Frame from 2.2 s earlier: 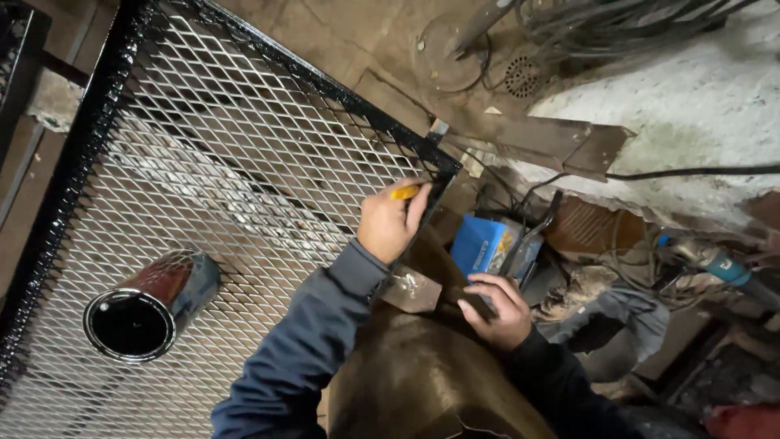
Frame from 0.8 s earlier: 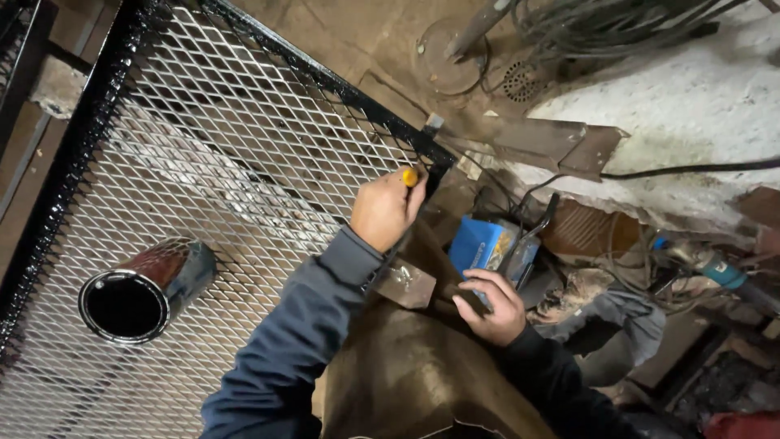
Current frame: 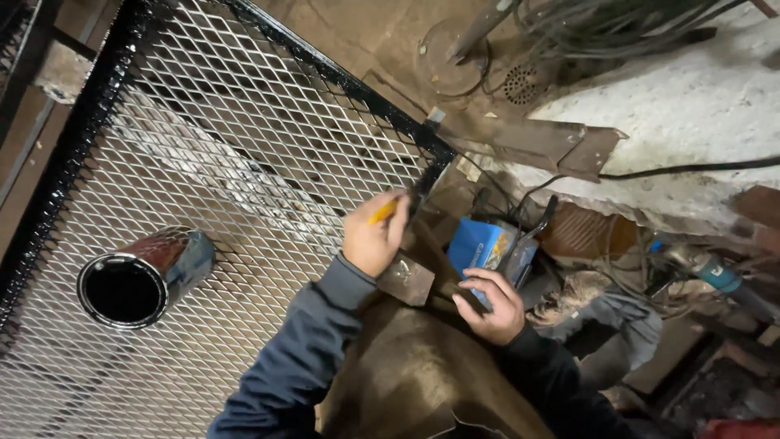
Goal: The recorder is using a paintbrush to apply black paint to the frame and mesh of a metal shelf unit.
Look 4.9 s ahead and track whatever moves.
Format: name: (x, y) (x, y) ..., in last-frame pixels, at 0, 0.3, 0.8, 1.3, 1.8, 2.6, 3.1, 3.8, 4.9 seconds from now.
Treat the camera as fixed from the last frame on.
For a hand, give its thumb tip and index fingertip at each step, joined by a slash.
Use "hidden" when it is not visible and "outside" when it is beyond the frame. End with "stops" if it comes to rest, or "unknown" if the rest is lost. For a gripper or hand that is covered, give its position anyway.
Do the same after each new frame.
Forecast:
yellow-handled paintbrush: (399, 202) (399, 207) (427, 162) (425, 169) (421, 197) (431, 179) (466, 218) (350, 285) (74, 298)
left hand: (403, 201)/(402, 193) (403, 202)/(403, 195) (434, 165)/(421, 162) (436, 174)/(423, 169) (424, 198)/(426, 185) (439, 189)/(442, 170) (457, 235)/(470, 207) (363, 297)/(358, 274) (89, 289)/(74, 287)
right hand: (457, 295)/(466, 281) (455, 297)/(463, 283) (454, 299)/(463, 284) (454, 296)/(463, 282) (458, 295)/(467, 280) (459, 295)/(468, 282) (459, 298)/(468, 285) (428, 305)/(432, 291) (392, 310)/(392, 296)

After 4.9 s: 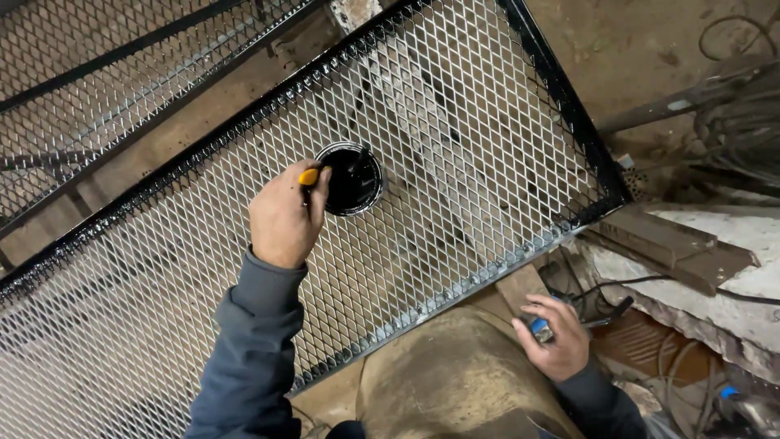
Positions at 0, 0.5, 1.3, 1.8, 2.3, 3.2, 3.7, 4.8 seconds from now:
yellow-handled paintbrush: (312, 177) (312, 180) (449, 232) (571, 232) (591, 228) (600, 220) (576, 231) (558, 243)
left hand: (328, 175)/(316, 168) (325, 178)/(312, 169) (435, 242)/(439, 225) (571, 239)/(574, 231) (598, 237)/(602, 225) (602, 232)/(605, 218) (578, 242)/(574, 231) (560, 252)/(564, 240)
right hand: (517, 322)/(529, 308) (516, 323)/(528, 306) (522, 317)/(541, 298) (515, 330)/(557, 284) (516, 328)/(554, 282) (516, 327)/(560, 280) (515, 326)/(557, 279) (510, 326)/(552, 283)

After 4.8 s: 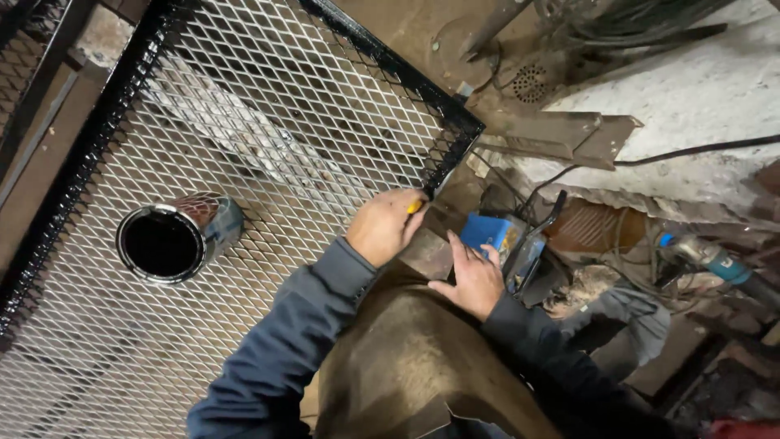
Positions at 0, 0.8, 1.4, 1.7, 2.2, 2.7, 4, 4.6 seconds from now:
yellow-handled paintbrush: (418, 205) (411, 198) (397, 189) (395, 199) (437, 180) (440, 171) (435, 147) (424, 151)
left hand: (424, 213)/(423, 200) (423, 201)/(422, 190) (414, 180)/(403, 188) (415, 187)/(407, 192) (440, 191)/(426, 183) (448, 178)/(435, 169) (445, 139)/(445, 145) (438, 141)/(439, 152)
right hand: (432, 287)/(454, 232) (445, 289)/(460, 224) (496, 252)/(503, 208) (493, 246)/(496, 205) (489, 243)/(493, 205) (491, 241)/(493, 207) (498, 238)/(499, 205) (502, 236)/(501, 202)

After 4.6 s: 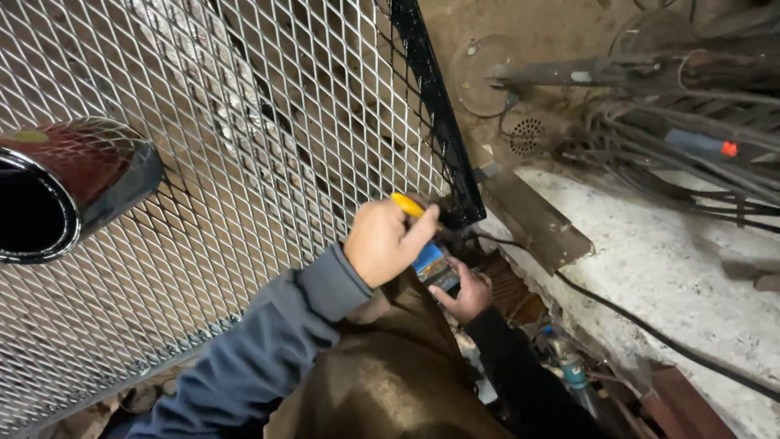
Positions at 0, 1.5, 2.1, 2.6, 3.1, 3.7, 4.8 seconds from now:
yellow-handled paintbrush: (416, 210) (376, 229) (345, 239) (351, 251) (357, 249) (375, 205) (340, 256)
left hand: (437, 213)/(430, 219) (392, 227)/(384, 237) (370, 238)/(364, 247) (368, 248)/(359, 257) (377, 246)/(378, 240) (387, 205)/(374, 214) (364, 251)/(366, 242)

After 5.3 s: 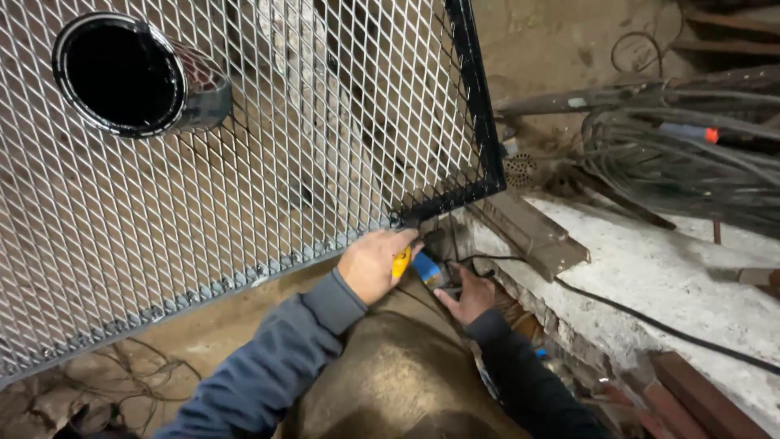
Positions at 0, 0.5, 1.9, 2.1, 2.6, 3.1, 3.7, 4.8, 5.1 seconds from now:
yellow-handled paintbrush: (402, 257) (379, 263) (96, 14) (105, 16) (99, 21) outside (316, 220) (389, 210) (392, 202)
left hand: (417, 254)/(414, 236) (393, 254)/(388, 237) (113, 37)/outside (121, 37)/outside (117, 43)/(97, 5) outside (324, 219)/(317, 211) (392, 215)/(397, 207) (397, 210)/(399, 202)
right hand: (435, 295)/(452, 267) (434, 289)/(454, 262) (411, 318)/(430, 301) (412, 317)/(429, 302) (421, 313)/(430, 301) (398, 311)/(417, 301) (408, 320)/(414, 314) (404, 328)/(413, 320) (408, 328)/(411, 321)

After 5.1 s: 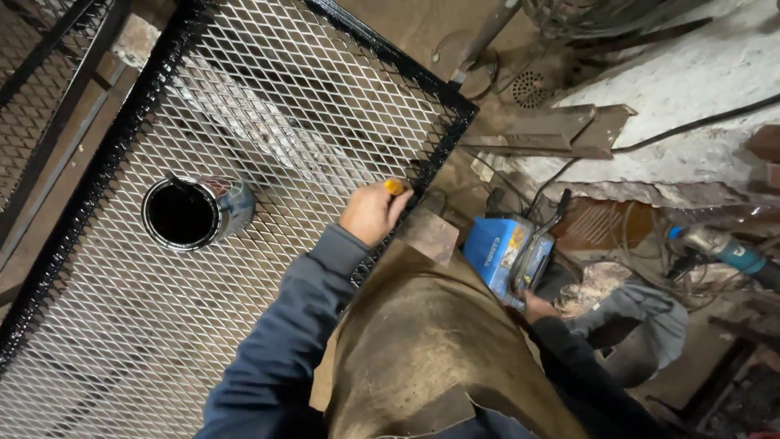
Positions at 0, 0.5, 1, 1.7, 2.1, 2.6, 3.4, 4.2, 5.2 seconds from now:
yellow-handled paintbrush: (396, 188) (378, 199) (376, 208) (375, 203) (376, 193) (373, 195) (412, 167) (393, 206) (396, 195)
left hand: (403, 190)/(402, 184) (390, 206)/(386, 202) (388, 207)/(388, 200) (388, 211)/(388, 203) (394, 201)/(393, 194) (381, 197)/(375, 195) (415, 184)/(405, 178) (395, 206)/(400, 196) (403, 190)/(405, 182)
right hand: (521, 300)/(520, 293) (524, 294)/(523, 288) (515, 297)/(521, 282) (516, 296)/(520, 276) (512, 301)/(519, 286) (517, 292)/(519, 284) (525, 294)/(529, 283) (518, 280)/(530, 264) (524, 261)/(530, 239)

